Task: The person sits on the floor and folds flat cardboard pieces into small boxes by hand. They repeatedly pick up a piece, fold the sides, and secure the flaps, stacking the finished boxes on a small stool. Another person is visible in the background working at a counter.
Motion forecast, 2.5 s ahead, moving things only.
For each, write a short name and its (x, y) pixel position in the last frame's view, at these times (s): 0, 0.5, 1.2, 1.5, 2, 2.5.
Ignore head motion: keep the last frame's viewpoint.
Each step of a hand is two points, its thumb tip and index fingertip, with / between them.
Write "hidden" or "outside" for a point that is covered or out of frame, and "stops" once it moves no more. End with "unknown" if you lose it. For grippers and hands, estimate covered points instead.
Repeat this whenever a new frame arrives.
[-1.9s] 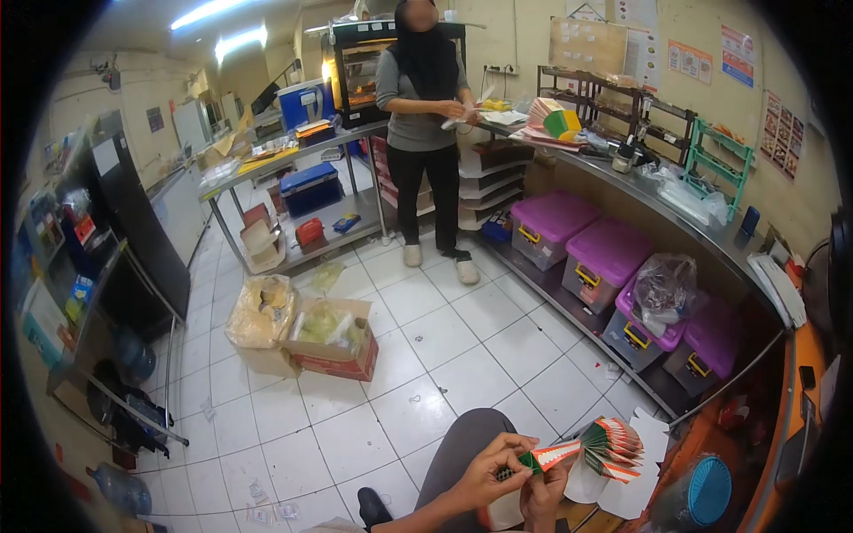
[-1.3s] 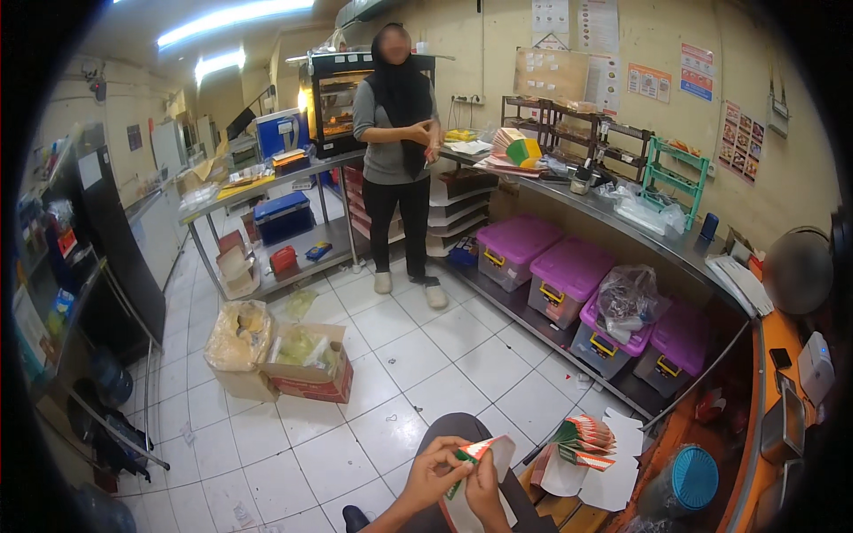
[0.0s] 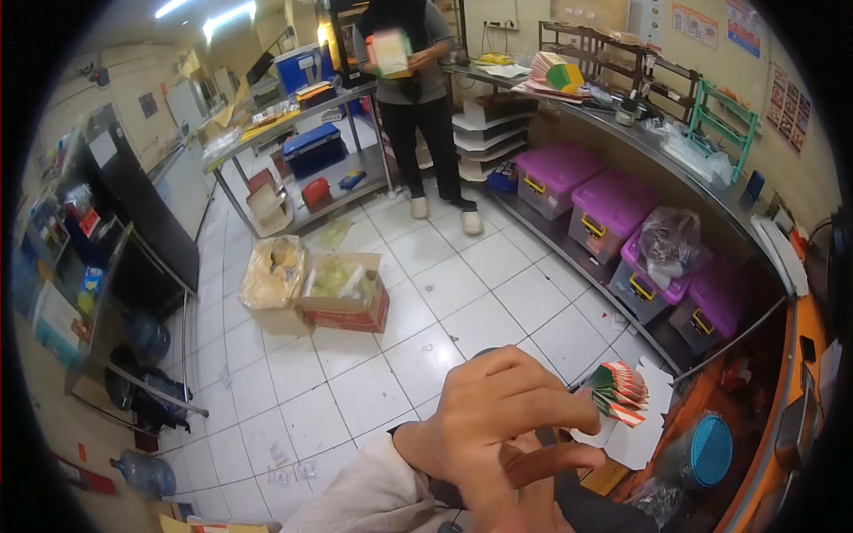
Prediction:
orange, green and white folded carton: (518, 413) (530, 420) (565, 419) (561, 428) (552, 427) (531, 450)
left hand: (564, 456)/(570, 395) (527, 427)/(533, 395) (562, 429)/(574, 397) (560, 442)/(572, 411) (551, 440)/(562, 410) (538, 410)/(542, 399)
right hand: (491, 440)/(483, 425) (508, 430)/(514, 406) (546, 424)/(541, 415) (541, 437)/(539, 414) (532, 427)/(536, 414) (564, 432)/(572, 422)

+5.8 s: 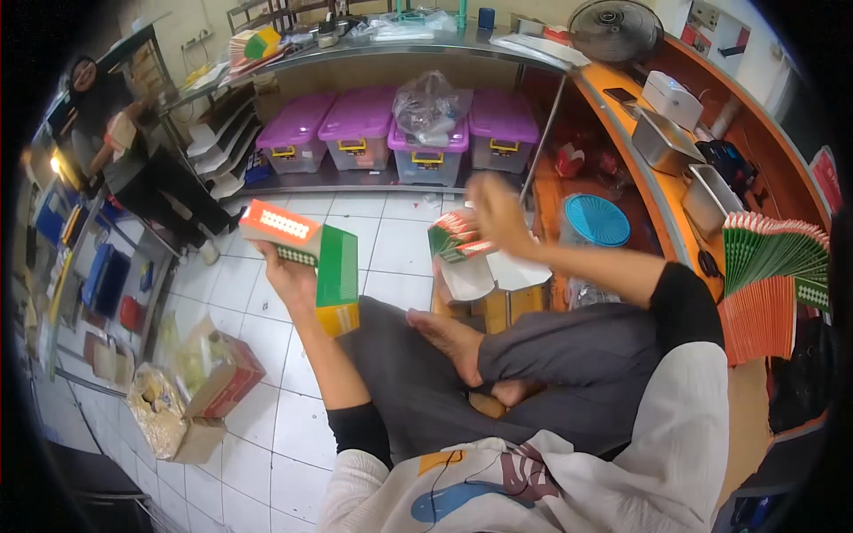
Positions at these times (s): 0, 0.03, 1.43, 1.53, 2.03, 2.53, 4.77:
orange, green and white folded carton: (309, 260) (309, 258) (349, 221) (358, 231) (528, 323) (463, 282) (431, 298)
nested stack of folded cartons: (458, 240) (458, 240) (458, 240) (458, 240) (458, 240) (445, 228) (428, 281)
left hand: (260, 243)/(272, 219) (260, 242)/(271, 219) (301, 219)/(305, 215) (297, 235)/(302, 233) (508, 340)/(508, 292) (439, 243)/(440, 215) (425, 278)/(419, 277)
right hand: (483, 183)/(477, 175) (471, 238)/(464, 223) (460, 389)/(466, 375) (459, 393)/(466, 381) (485, 324)/(485, 302) (461, 272)/(469, 255) (497, 236)/(461, 250)

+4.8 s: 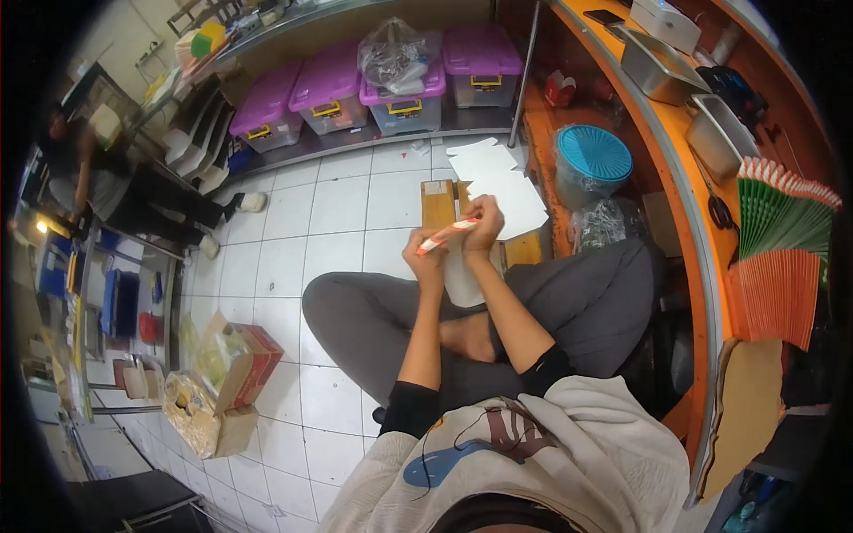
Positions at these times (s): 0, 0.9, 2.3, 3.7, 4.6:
orange, green and white folded carton: (453, 251) (443, 219) (450, 221) stops
nested stack of folded cartons: (449, 237) (432, 193) stops
printed carton blank with white inside: (501, 187) (496, 189) (278, 250) (258, 319) (287, 267)
left hand: (446, 236)/(442, 234) (415, 218)/(386, 181) (338, 314)/(322, 306) (327, 328)/(329, 329) (337, 315)/(336, 319)
right hand: (496, 198)/(470, 210) (504, 205)/(503, 205) (355, 285)/(352, 269) (329, 316)/(303, 300) (330, 306)/(332, 287)

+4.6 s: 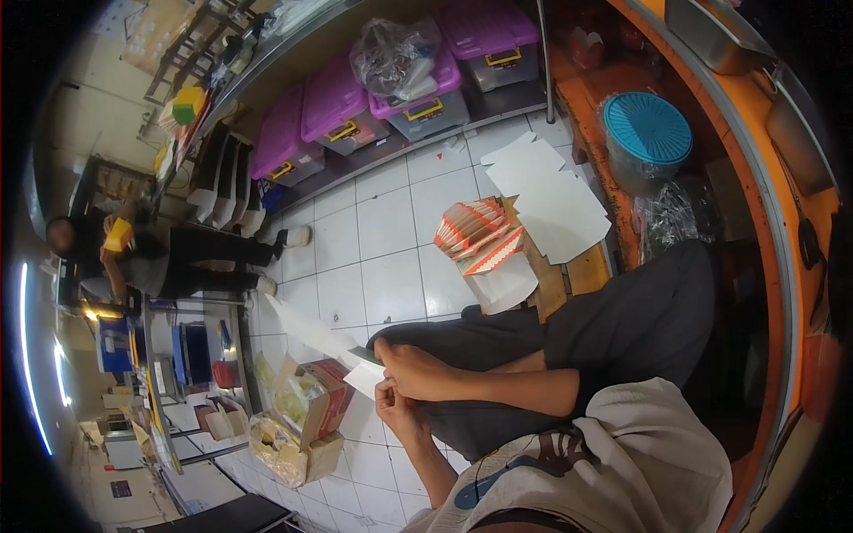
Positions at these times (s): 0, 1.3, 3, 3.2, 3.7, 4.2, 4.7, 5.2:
printed carton blank with white inside: (333, 349) (351, 353) (336, 361) (335, 393) (333, 391) (332, 411) (343, 396) (338, 397)
left hand: (397, 380)/(396, 384) (386, 385)/(373, 370) (383, 410)/(367, 369) (337, 405)/(339, 380) (356, 395)/(339, 381) (367, 393)/(354, 388) (397, 381)/(384, 373) (398, 383)/(381, 373)
right hand: (387, 375)/(385, 356) (386, 397)/(376, 376) (402, 371)/(397, 363) (409, 387)/(402, 387) (408, 390)/(405, 388) (400, 386)/(409, 380) (400, 373)/(413, 369) (398, 380)/(413, 376)

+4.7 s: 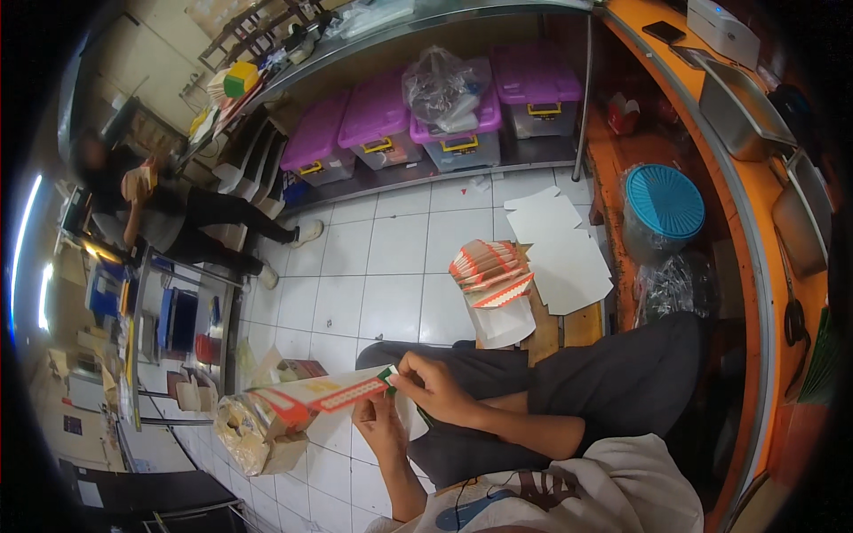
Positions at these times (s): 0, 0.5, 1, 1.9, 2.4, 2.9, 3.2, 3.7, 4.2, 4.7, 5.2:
printed carton blank with white inside: (331, 394) (326, 395) (335, 369) (325, 389) (477, 381) (437, 381) (394, 356) (401, 367) (407, 352) (402, 351) (397, 349)
left hand: (385, 393)/(374, 382) (385, 394)/(371, 381) (405, 392)/(391, 370) (385, 393)/(389, 381) (419, 404)/(399, 382) (403, 398)/(385, 384) (394, 404)/(386, 405) (400, 411)/(399, 413) (403, 408)/(403, 413) (402, 402)/(403, 409) (410, 401)/(409, 409)
right hand: (391, 384)/(404, 384) (388, 391)/(403, 390) (398, 376)/(406, 372) (419, 415)/(403, 392) (426, 372)/(430, 361) (426, 372)/(430, 360) (419, 372)/(423, 371) (409, 404)/(412, 402) (409, 398)/(411, 398) (411, 400)/(413, 396) (417, 393)/(413, 393)

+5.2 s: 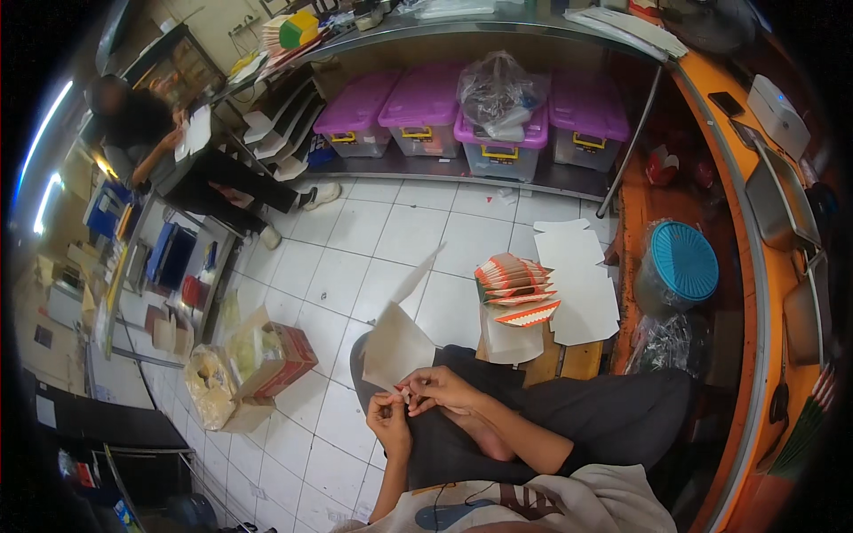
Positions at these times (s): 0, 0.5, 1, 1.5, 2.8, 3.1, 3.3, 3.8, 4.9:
printed carton blank with white inside: (399, 341) (443, 319) (408, 332) (378, 351) (423, 379) (411, 373) (412, 375) (410, 377) (411, 390)
left hand: (399, 396)/(397, 404) (419, 391)/(412, 396) (417, 393)/(384, 374) (373, 385)/(354, 367) (372, 384)/(379, 391) (360, 382)/(370, 389) (364, 380)/(373, 389) (369, 388)/(369, 393) (380, 398)/(397, 399)
right hand: (410, 390)/(404, 388) (423, 387)/(421, 387) (416, 393)/(410, 387) (398, 398)/(394, 376) (390, 388)/(385, 383) (382, 384)/(374, 384) (383, 382)/(377, 382) (378, 393)/(373, 380) (428, 355)/(431, 335)

